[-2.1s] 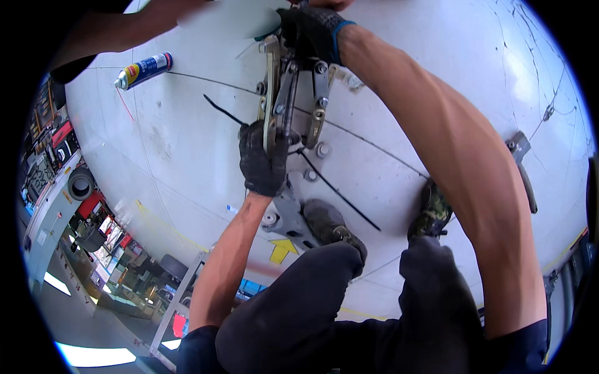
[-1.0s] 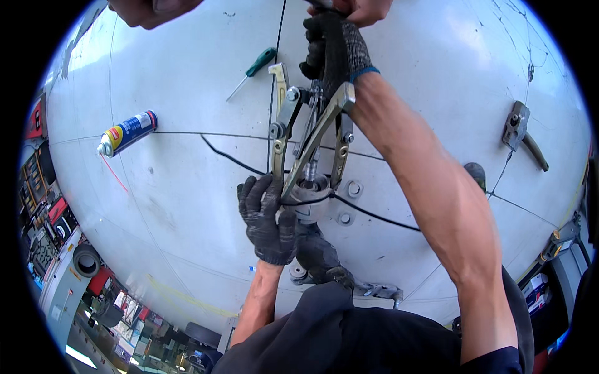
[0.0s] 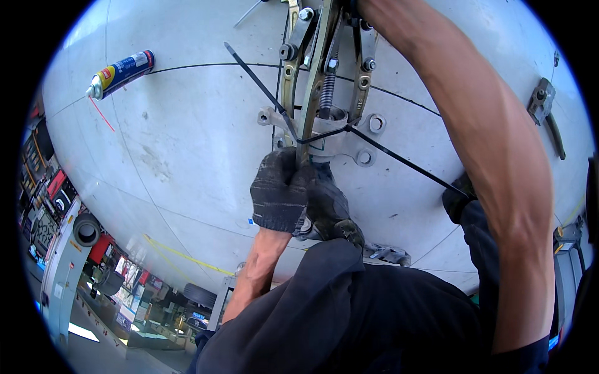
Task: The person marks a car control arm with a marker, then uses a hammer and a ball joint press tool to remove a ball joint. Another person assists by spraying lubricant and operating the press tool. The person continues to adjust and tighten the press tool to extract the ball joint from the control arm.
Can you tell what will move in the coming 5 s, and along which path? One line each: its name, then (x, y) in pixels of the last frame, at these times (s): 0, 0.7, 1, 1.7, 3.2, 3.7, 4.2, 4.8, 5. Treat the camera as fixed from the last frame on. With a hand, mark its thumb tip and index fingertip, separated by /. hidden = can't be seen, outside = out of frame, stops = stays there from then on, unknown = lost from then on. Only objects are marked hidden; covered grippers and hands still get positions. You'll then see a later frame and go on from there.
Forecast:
three-jaw metal ball joint puller: (323, 70) (321, 69) (340, 75) (343, 63) (344, 69) (329, 72) (345, 66) (350, 42) (350, 42)
sledge hammer with wooden handle: (546, 112) (546, 112) hidden hidden (550, 117) (500, 42) (508, 83) (176, 45) (179, 74)
left hand: (305, 170)/(293, 154) (316, 173)/(302, 170) (323, 170)/(309, 165) (311, 174)/(308, 157) (326, 7)/(321, 21) (318, 19)/(313, 27) (332, 10)/(323, 32) (155, 4)/(201, 2) (195, 53)/(192, 56)
right hand: outside outside outside outside (549, 101)/(553, 103) (483, 46)/(491, 44) (480, 76)/(480, 80) (163, 115)/(161, 52) outside

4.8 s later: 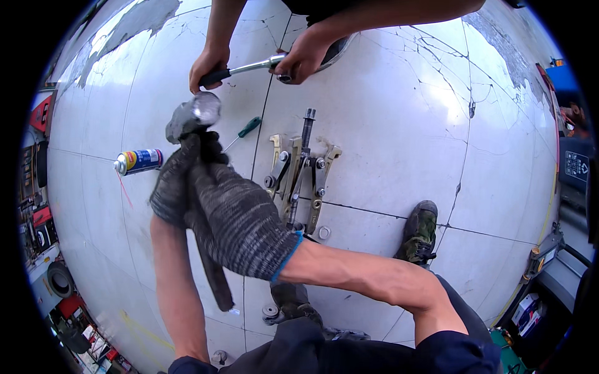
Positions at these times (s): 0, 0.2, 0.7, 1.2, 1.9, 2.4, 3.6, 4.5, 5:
three-jaw metal ball joint puller: (299, 178) (299, 178) (296, 186) (290, 191) (289, 192) (287, 191) (294, 195) (301, 191) (285, 206)
sledge hammer with wooden handle: (197, 164) (187, 179) (229, 176) (236, 160) (253, 153) (254, 139) (259, 183) (250, 195) (250, 195)
left hand: (190, 132)/(214, 135) (204, 168)/(201, 168) (236, 188)/(231, 184) (253, 164)/(251, 151) (266, 165)/(275, 156) (268, 154)/(278, 147) (245, 201)/(245, 187) (256, 212)/(263, 203) (259, 208)/(267, 202)
right hand: (199, 213)/(199, 176) (316, 100)/(322, 94) (309, 92)/(314, 104) (314, 90)/(325, 104) (318, 89)/(328, 104) (320, 91)/(335, 106) (324, 92)/(314, 101) (357, 155)/(354, 138) (294, 118)/(303, 111)

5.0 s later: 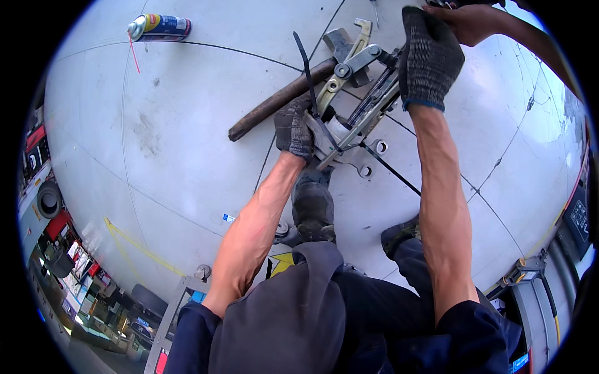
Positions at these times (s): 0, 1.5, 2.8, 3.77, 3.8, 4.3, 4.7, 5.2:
three-jaw metal ball joint puller: (363, 98) (358, 84) (356, 86) (360, 80) stops
blue and yellow lubricant spray can: (161, 27) (161, 27) (161, 27) (145, 29) (159, 24) (389, 232) (416, 190) (413, 187)
left hand: (305, 100)/(315, 96) (302, 94)/(297, 83) (303, 104)/(300, 109) (160, 20)/(144, 30) (160, 19)/(143, 27) (384, 250)/(386, 222) (376, 255)/(367, 228) (359, 242)/(359, 222)
right hand: (408, 13)/(412, 13) (364, 123)/(355, 138) (365, 131)/(355, 144) (426, 117)/(426, 109) (440, 115)/(441, 105) (399, 228)/(396, 183) (402, 185)/(410, 139) (397, 181)/(395, 138)

